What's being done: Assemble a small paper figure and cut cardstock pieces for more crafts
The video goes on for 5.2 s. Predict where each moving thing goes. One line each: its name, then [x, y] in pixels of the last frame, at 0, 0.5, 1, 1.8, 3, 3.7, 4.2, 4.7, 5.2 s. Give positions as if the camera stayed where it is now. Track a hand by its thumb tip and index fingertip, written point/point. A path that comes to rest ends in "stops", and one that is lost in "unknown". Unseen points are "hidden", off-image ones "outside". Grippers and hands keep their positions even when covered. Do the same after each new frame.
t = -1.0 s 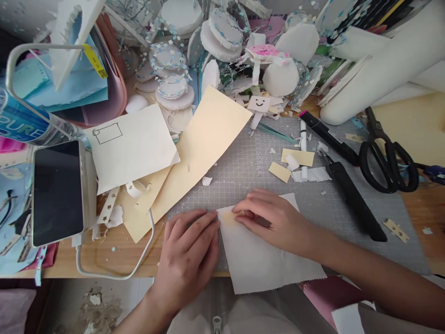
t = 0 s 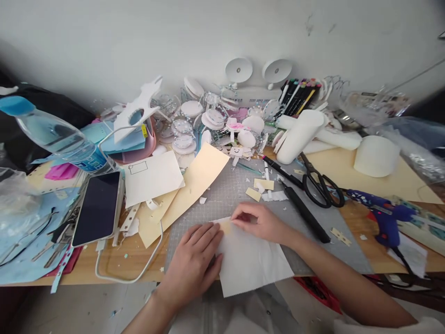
white paper sheet: [249, 255] [247, 255] [247, 256] [248, 261] [235, 249] [246, 249] stops
small cream cardstock rectangle: [223, 227] [222, 230] [220, 228] [231, 227] [236, 217] stops
white earbud case: [159, 151] [159, 151] [159, 151] [159, 151] hidden hidden [216, 216] [222, 246] [226, 235]
left hand: [220, 254]/[228, 234] [236, 268]/[227, 234] [238, 269]/[227, 234] [235, 263]/[235, 234] [181, 224]/[190, 209] [168, 150]/[171, 141] [215, 245]/[213, 195] [212, 254]/[229, 273] [216, 256]/[228, 241]
right hand: [234, 220]/[235, 225] [238, 217]/[235, 216] [231, 222]/[230, 220] [242, 223]/[244, 228] [244, 252]/[234, 231] [258, 235]/[250, 216] [272, 252]/[256, 225] [246, 259]/[233, 258] [241, 250]/[242, 246]

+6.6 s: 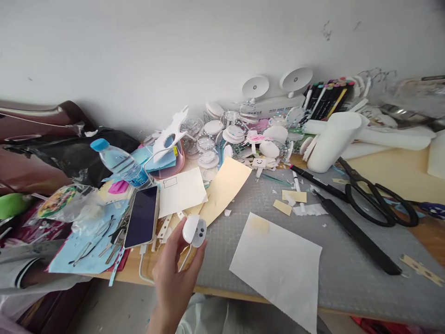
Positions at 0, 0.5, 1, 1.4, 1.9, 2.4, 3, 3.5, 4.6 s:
white paper sheet: [278, 266] [278, 266] [278, 266] [278, 266] [275, 266] [286, 274] stops
small cream cardstock rectangle: [259, 225] [259, 225] [259, 225] [259, 225] [259, 225] [259, 225] [255, 230] [255, 229] [257, 233]
white earbud case: [195, 230] [203, 231] [257, 281] [246, 258] [186, 161] [188, 161] stops
thin dark pencil lead: hidden hidden hidden hidden hidden hidden [259, 225] [267, 228] [268, 227]
left hand: [201, 244]/[185, 220] [207, 245]/[194, 219] [245, 294]/[241, 240] [231, 262]/[235, 229] [188, 162]/[181, 159] [201, 173]/[198, 169] [271, 278]/[271, 250] [270, 274]/[268, 247] [266, 271]/[266, 248]

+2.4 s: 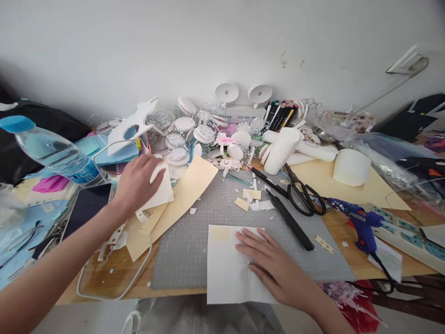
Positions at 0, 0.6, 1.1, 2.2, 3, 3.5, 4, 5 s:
white paper sheet: [241, 264] [241, 263] [241, 263] [241, 263] [241, 263] [241, 263] [241, 263] [235, 250]
small cream cardstock rectangle: [220, 234] [219, 232] [220, 233] [220, 235] [221, 235] [209, 212] stops
thin dark pencil lead: hidden [221, 223] [228, 225] [229, 224] [228, 224] [231, 225] [235, 226] hidden
left hand: [167, 172]/[163, 167] [228, 271]/[229, 245] [228, 267]/[227, 242] [224, 265]/[226, 243] [225, 264]/[227, 243] [230, 270]/[228, 240] [229, 271]/[228, 243] [210, 206]/[219, 215]
right hand: [254, 265]/[235, 249] [228, 223]/[220, 225] [229, 226]/[224, 227] [227, 221]/[225, 227] [227, 222]/[227, 229] [271, 211]/[268, 211] [239, 228]/[235, 228] [234, 223]/[242, 224]

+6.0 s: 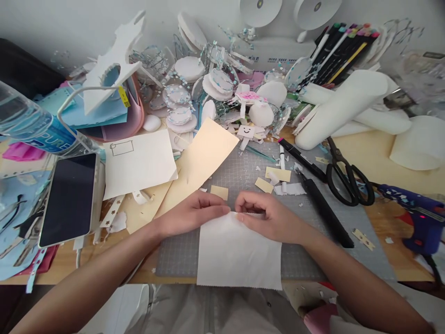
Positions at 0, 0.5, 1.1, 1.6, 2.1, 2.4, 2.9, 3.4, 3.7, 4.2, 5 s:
left hand: [230, 203]/[225, 225] [233, 207]/[224, 223] [234, 215]/[232, 223] [76, 182]/[29, 167] [94, 179]/[52, 172] [45, 188]/[27, 178] [37, 261]/[36, 236] [35, 234]/[36, 213] [84, 173]/[48, 168] [100, 168]/[56, 168] [101, 166]/[40, 157]
right hand: [236, 216]/[244, 219] [233, 217]/[239, 220] [235, 216]/[240, 219] [231, 213]/[237, 217] [230, 210]/[235, 214] [230, 209]/[236, 214] [231, 206]/[235, 212] [230, 206]/[236, 212] [230, 206]/[234, 211] [229, 208]/[233, 212] [229, 210]/[235, 214]

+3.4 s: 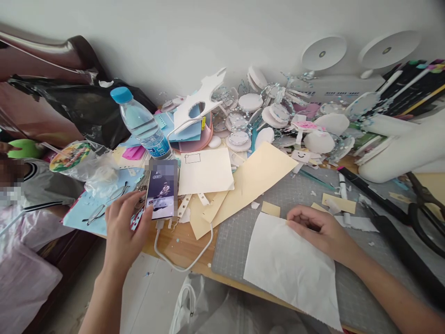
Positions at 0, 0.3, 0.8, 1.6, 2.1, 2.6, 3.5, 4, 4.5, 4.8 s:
thin dark pencil lead: [306, 225] [305, 225] [305, 224] [307, 225] [307, 224] [307, 224] [306, 224] [305, 229] [304, 234] [303, 237]
left hand: [150, 205]/[148, 191] [174, 170]/[152, 163] [181, 168]/[154, 164] [182, 167]/[149, 156] [181, 166]/[152, 160] [179, 167]/[153, 161] [191, 164]/[173, 162] unknown

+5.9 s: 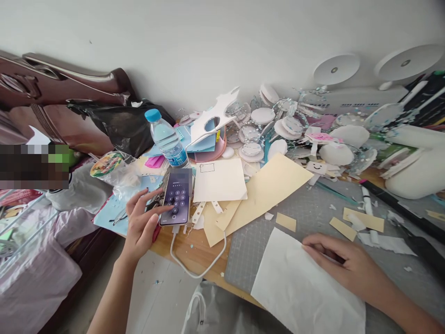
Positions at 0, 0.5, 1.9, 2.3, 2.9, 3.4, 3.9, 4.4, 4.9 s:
left hand: [156, 212]/[173, 208] [172, 209]/[183, 200] unknown
right hand: [304, 245]/[304, 255] [305, 247]/[305, 254] [306, 246]/[306, 253] [306, 247]/[307, 255] [306, 247]/[305, 254] [304, 248]/[305, 256] [306, 246]/[305, 253] [306, 225]/[301, 224] [292, 222]/[291, 221]

